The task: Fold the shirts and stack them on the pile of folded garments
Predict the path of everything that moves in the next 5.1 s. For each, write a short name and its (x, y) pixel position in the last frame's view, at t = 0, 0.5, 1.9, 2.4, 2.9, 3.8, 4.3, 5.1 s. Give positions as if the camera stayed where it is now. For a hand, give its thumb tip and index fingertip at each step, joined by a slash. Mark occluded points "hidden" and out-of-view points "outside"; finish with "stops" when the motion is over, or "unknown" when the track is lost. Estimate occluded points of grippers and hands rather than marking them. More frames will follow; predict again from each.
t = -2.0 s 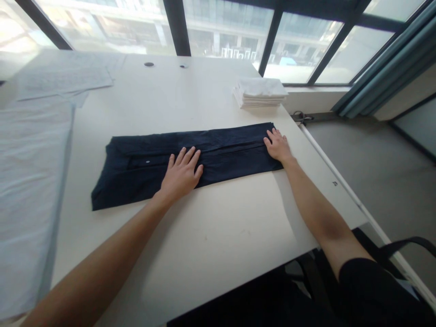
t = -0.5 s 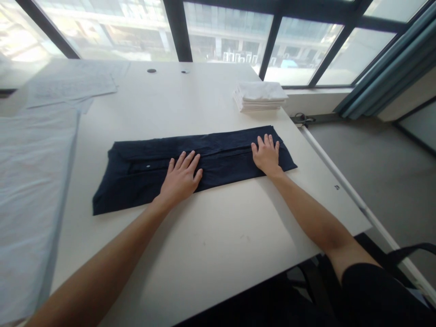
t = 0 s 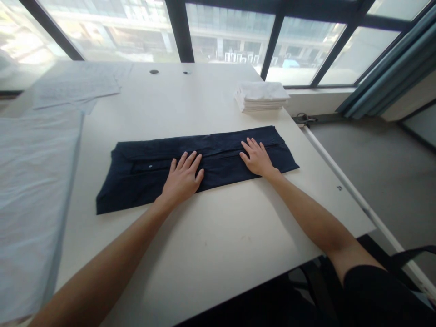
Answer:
dark navy shirt: (203, 165) (203, 165) (203, 165) (203, 165) (203, 165) (203, 165) (209, 162) (212, 168)
left hand: (203, 170)/(202, 154) (203, 170)/(202, 155) (203, 170)/(202, 155) (203, 170)/(202, 155) (203, 170)/(202, 155) (204, 171)/(202, 155) (162, 162)/(160, 148) (158, 179)/(148, 164)
right hand: (241, 153)/(242, 142) (243, 151)/(245, 141) (257, 144)/(261, 137) (233, 160)/(229, 145) (227, 168)/(224, 152) (240, 154)/(241, 144) stops

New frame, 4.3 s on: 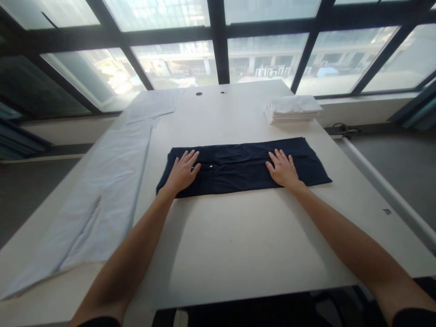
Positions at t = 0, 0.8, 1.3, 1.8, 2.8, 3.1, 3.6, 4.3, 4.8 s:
dark navy shirt: (240, 166) (241, 171) (241, 175) (238, 180) (210, 170) (210, 169) (228, 163) (233, 160) (231, 160)
left hand: (201, 164)/(200, 153) (197, 177)/(190, 165) (201, 179)/(204, 165) (197, 187)/(200, 171) (187, 183)/(177, 175) (177, 191)/(180, 178) (211, 185)/(211, 175) (232, 193)/(230, 175) (216, 192)/(215, 175)
right hand: (267, 162)/(269, 153) (268, 163)/(268, 154) (268, 164)/(267, 154) (271, 161)/(268, 153) (268, 164)/(261, 159) (269, 164)/(263, 158) (252, 177)/(245, 170) (244, 188)/(241, 171) (247, 187)/(243, 171)

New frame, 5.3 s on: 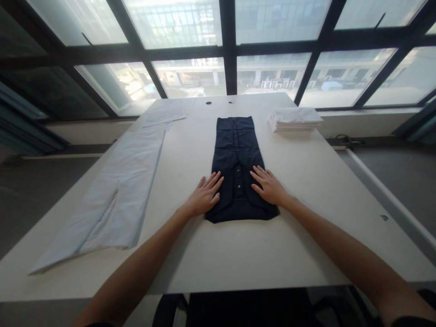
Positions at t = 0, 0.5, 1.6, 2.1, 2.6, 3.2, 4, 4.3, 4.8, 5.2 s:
dark navy shirt: (238, 163) (238, 163) (238, 162) (239, 162) (241, 173) (240, 163) (239, 159) (239, 159) (237, 161) (234, 162)
left hand: (218, 193)/(224, 177) (217, 223)/(226, 199) (216, 215)/(228, 208) (218, 215)/(228, 206) (217, 232)/(231, 225) (222, 161)/(222, 161) (239, 180)/(244, 168) (238, 178)/(240, 164) (242, 185)/(242, 170) (256, 200)/(247, 179)
right hand: (252, 185)/(248, 172) (262, 205)/(253, 193) (272, 214)/(254, 205) (272, 211)/(254, 204) (279, 223)/(263, 219) (261, 161)/(260, 157) (246, 171)/(245, 161) (240, 176)/(244, 163) (243, 179)/(244, 166) (252, 179)/(249, 170)

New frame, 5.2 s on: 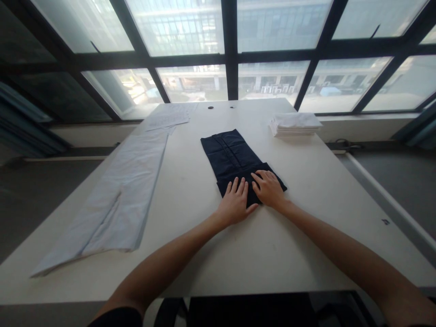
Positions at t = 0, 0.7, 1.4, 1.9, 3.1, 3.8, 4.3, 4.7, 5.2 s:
dark navy shirt: (236, 165) (234, 175) (227, 183) stops
left hand: (258, 204)/(248, 183) (253, 200)/(252, 183) (259, 204)/(259, 187) stops
right hand: (253, 182)/(250, 174) (253, 183)/(257, 171) (254, 174)/(253, 164) (252, 164)/(254, 156) (272, 189)/(272, 176) (257, 172)/(257, 162) (259, 171)/(261, 162) (259, 172)/(259, 163) (255, 176)/(255, 166)

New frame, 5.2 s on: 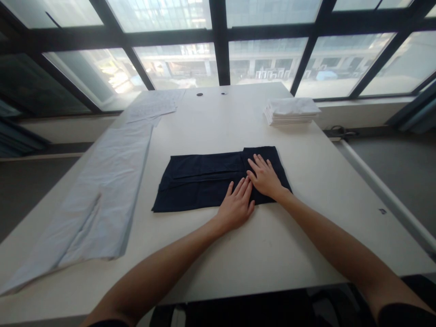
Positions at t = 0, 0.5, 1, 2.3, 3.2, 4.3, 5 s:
right hand: (249, 170)/(249, 159) (257, 162)/(258, 152) stops

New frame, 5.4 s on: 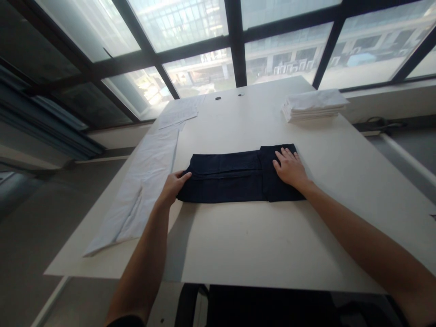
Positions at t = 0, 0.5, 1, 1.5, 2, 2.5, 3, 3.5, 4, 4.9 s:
dark navy shirt: (238, 175) (258, 175) stops
left hand: (194, 173)/(193, 173) (233, 161)/(230, 152) (234, 167)/(234, 157) (251, 170)/(248, 158) (254, 169)/(254, 157) (259, 174)/(256, 162) (247, 163)/(244, 154) (255, 173)/(254, 162) (260, 175)/(253, 163) (260, 173)/(255, 160)

